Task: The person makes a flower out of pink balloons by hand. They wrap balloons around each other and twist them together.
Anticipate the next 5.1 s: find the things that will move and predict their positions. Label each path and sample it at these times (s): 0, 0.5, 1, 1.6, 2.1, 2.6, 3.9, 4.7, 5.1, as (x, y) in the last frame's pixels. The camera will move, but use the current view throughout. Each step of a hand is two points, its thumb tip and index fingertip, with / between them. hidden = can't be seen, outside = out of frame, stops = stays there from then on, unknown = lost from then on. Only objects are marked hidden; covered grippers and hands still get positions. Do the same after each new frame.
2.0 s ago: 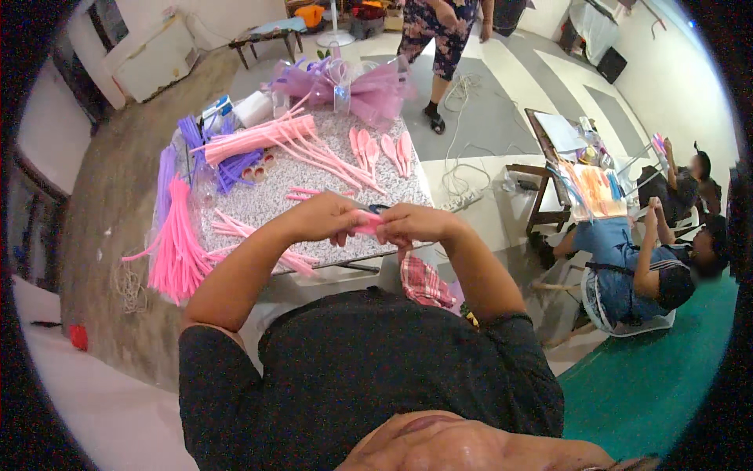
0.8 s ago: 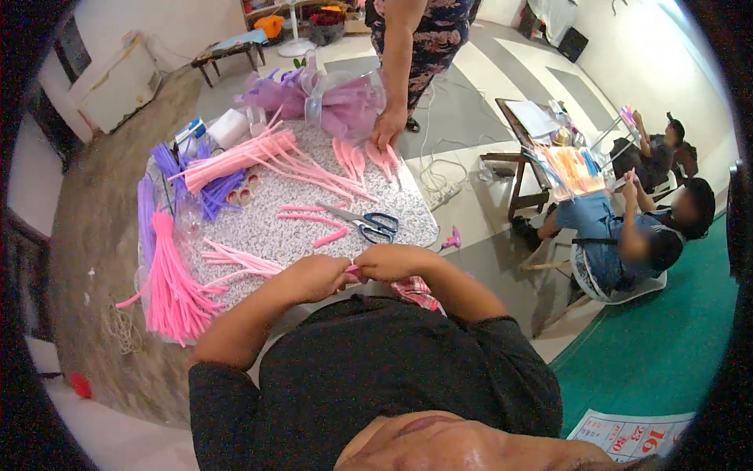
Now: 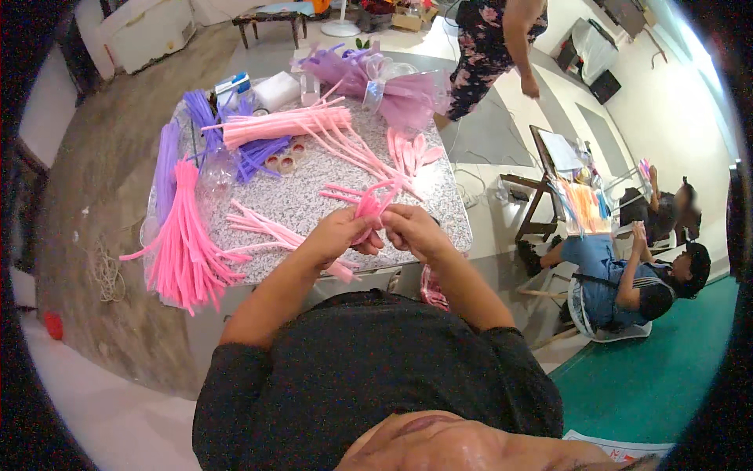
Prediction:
pink pipe-cleaner petal: (372, 206) (371, 230) (367, 229) (361, 238) (368, 249) (375, 262) (360, 210) (375, 232) (380, 237)
left hand: (375, 214)/(378, 228) (372, 244)/(372, 258) (366, 234)/(368, 247) (362, 241)/(356, 252) (369, 253)/(356, 261) (368, 264)/(358, 270) (360, 205)/(359, 200) (380, 245)/(384, 232) (377, 245)/(377, 240)
right hand: (388, 212)/(380, 219) (372, 228)/(366, 224) (372, 223)/(369, 223) (369, 247)/(362, 234) (374, 256)/(381, 257) (374, 263)/(377, 275) (370, 222)/(367, 235) (381, 243)/(386, 255) (382, 247)/(384, 260)

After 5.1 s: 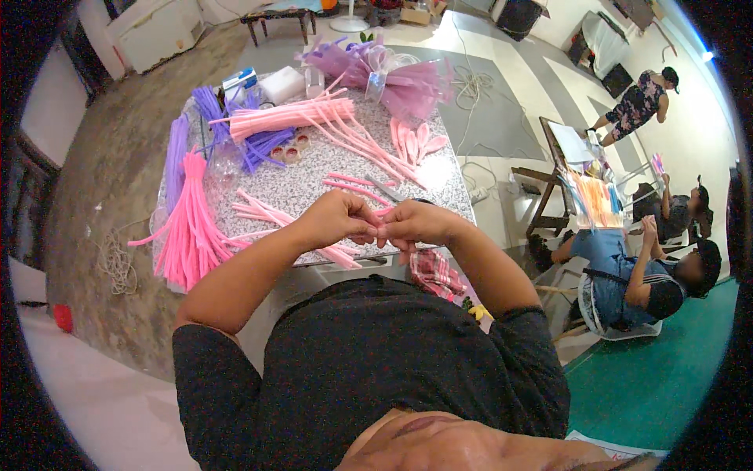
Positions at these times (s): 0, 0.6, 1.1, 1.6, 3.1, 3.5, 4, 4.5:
pink pipe-cleaner petal: (379, 224) (373, 220) (372, 219) (365, 216) (367, 224) (371, 192) (374, 210) (381, 231)
left hand: (376, 231)/(376, 226) (368, 218)/(370, 217) (376, 218)/(377, 217) (376, 221)/(374, 219) (370, 225)/(369, 223) (372, 193)/(373, 193) (375, 207)/(373, 209) (382, 236)/(380, 233)
right hand: (381, 233)/(384, 246) (383, 229)/(380, 216) (388, 226)/(388, 219) (388, 226)/(390, 220) (403, 213)/(400, 209) (384, 207)/(380, 210) (393, 226)/(393, 224) (396, 219)/(395, 221)

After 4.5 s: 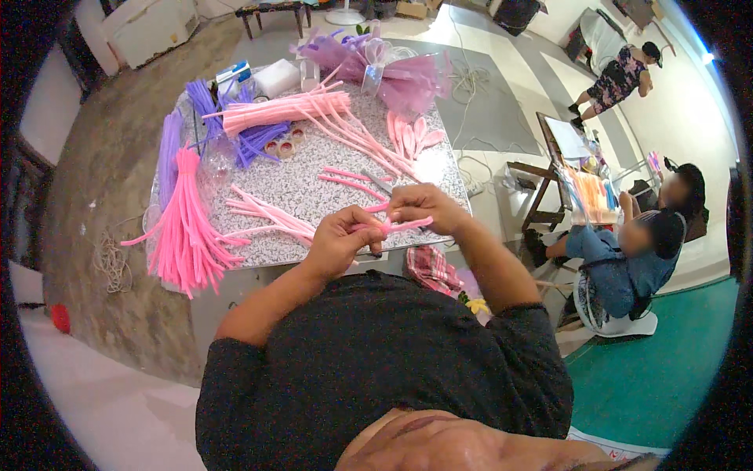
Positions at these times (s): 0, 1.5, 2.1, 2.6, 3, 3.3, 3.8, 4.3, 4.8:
pink pipe-cleaner petal: (379, 227) (375, 221) (367, 210) (364, 217) (360, 225) (372, 242) (368, 243) (355, 224) (359, 213)
left hand: (379, 232)/(378, 230) (374, 225)/(374, 224) (359, 211)/(363, 214) (369, 219)/(367, 220) (369, 228)/(367, 229) (371, 244)/(374, 240) (365, 245)/(368, 240) (366, 230)/(362, 230) (362, 218)/(364, 204)
right hand: (394, 216)/(393, 217) (387, 217)/(385, 228) (383, 216)/(379, 212) (379, 229)/(381, 226) (387, 239)/(386, 231) (386, 245)/(389, 244) (376, 248)/(375, 247) (380, 240)/(378, 230) (375, 235)/(377, 235)

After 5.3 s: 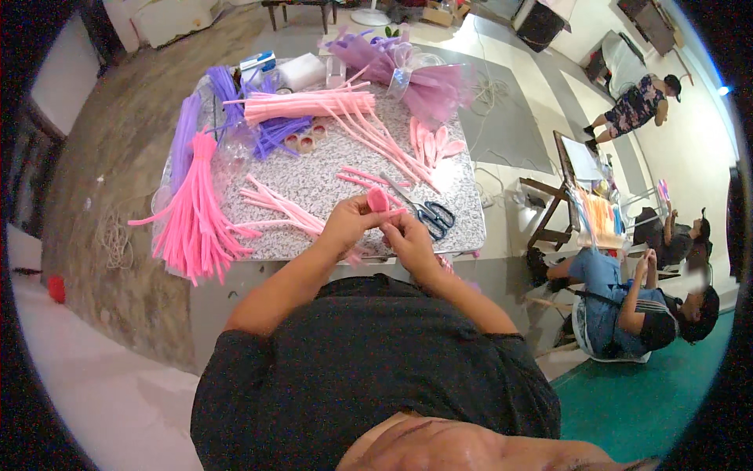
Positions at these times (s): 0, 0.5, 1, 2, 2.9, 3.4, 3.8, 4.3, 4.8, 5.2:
pink pipe-cleaner petal: (379, 204) (364, 212) (331, 189) stops
short folded pink pipe cleaner: (398, 212) (398, 212) (395, 213) (389, 214) (385, 216) (383, 211) (411, 190) (364, 219) (375, 206) (368, 198)
left hand: (386, 211)/(385, 206) (368, 198)/(366, 191) (282, 161)/(281, 149) unknown
right hand: (385, 224)/(385, 228) (373, 232)/(377, 240) (348, 207)/(352, 210) (408, 216)/(411, 215) (410, 210)/(411, 205) (399, 215)/(398, 209) (418, 196)/(415, 193) (375, 227)/(378, 216) (383, 220)/(385, 213) (376, 212)/(378, 211)

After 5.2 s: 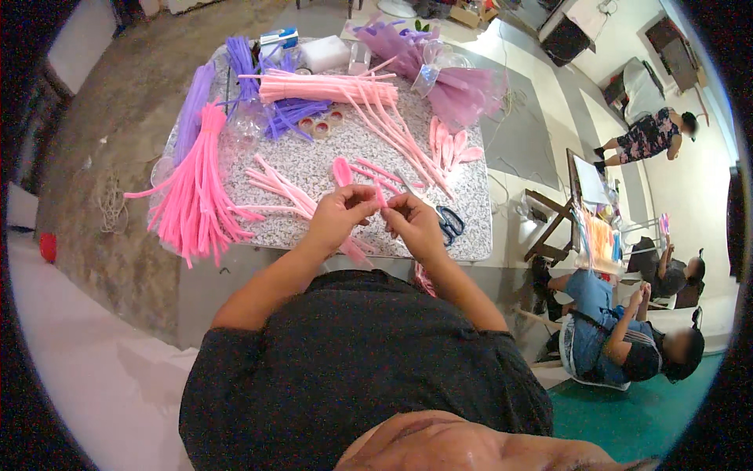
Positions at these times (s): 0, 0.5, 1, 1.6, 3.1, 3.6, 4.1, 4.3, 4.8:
short pink pipe cleaner: (379, 179) (379, 179) (365, 171) (412, 214) (444, 248) (440, 250) (437, 249) (438, 254) (429, 246)
left hand: (373, 202)/(374, 194) (358, 208)/(362, 194) (341, 197)/(337, 183) (402, 189)/(413, 184) (431, 225)/(432, 223) (428, 229)/(428, 229) (426, 229)/(426, 227) (429, 236)/(427, 234) (418, 225)/(417, 223)
right hand: (386, 211)/(388, 209) (396, 203)/(400, 202) (380, 177)/(382, 173) (419, 238)/(417, 230) (449, 242)/(434, 245) (443, 251)/(437, 257) (441, 255)/(435, 258) (442, 252)/(435, 253) (430, 254)/(424, 257)

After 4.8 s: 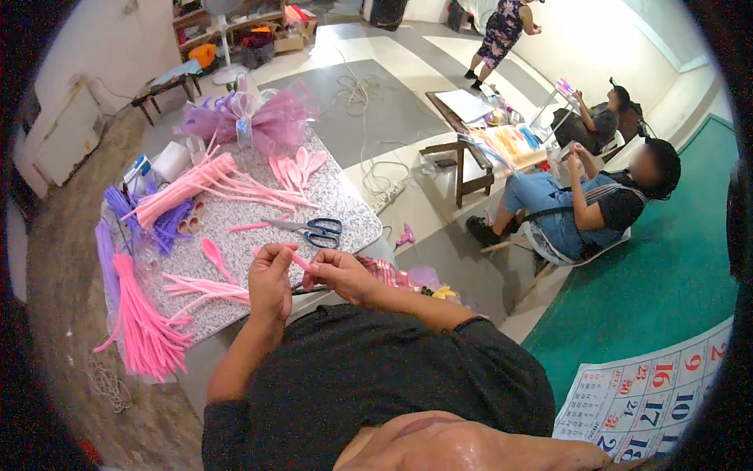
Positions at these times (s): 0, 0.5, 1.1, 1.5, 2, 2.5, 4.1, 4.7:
short pink pipe cleaner: (300, 261) (297, 263) (296, 264) (295, 264) (296, 267) (291, 266) (281, 269) (238, 251)
left hand: (286, 251)/(286, 250) (293, 258)/(292, 257) (290, 260)/(288, 256) (286, 257)/(286, 255) (282, 257)/(282, 256) (276, 256)/(276, 256) (271, 270)/(267, 269) (228, 242)/(226, 243)
right hand: (313, 266)/(313, 272) (304, 263)/(296, 269) (302, 264)/(297, 273) (304, 271)/(298, 275) (302, 273)/(298, 278) (299, 273)/(293, 273) (306, 274)/(314, 275) (284, 233)/(285, 229)

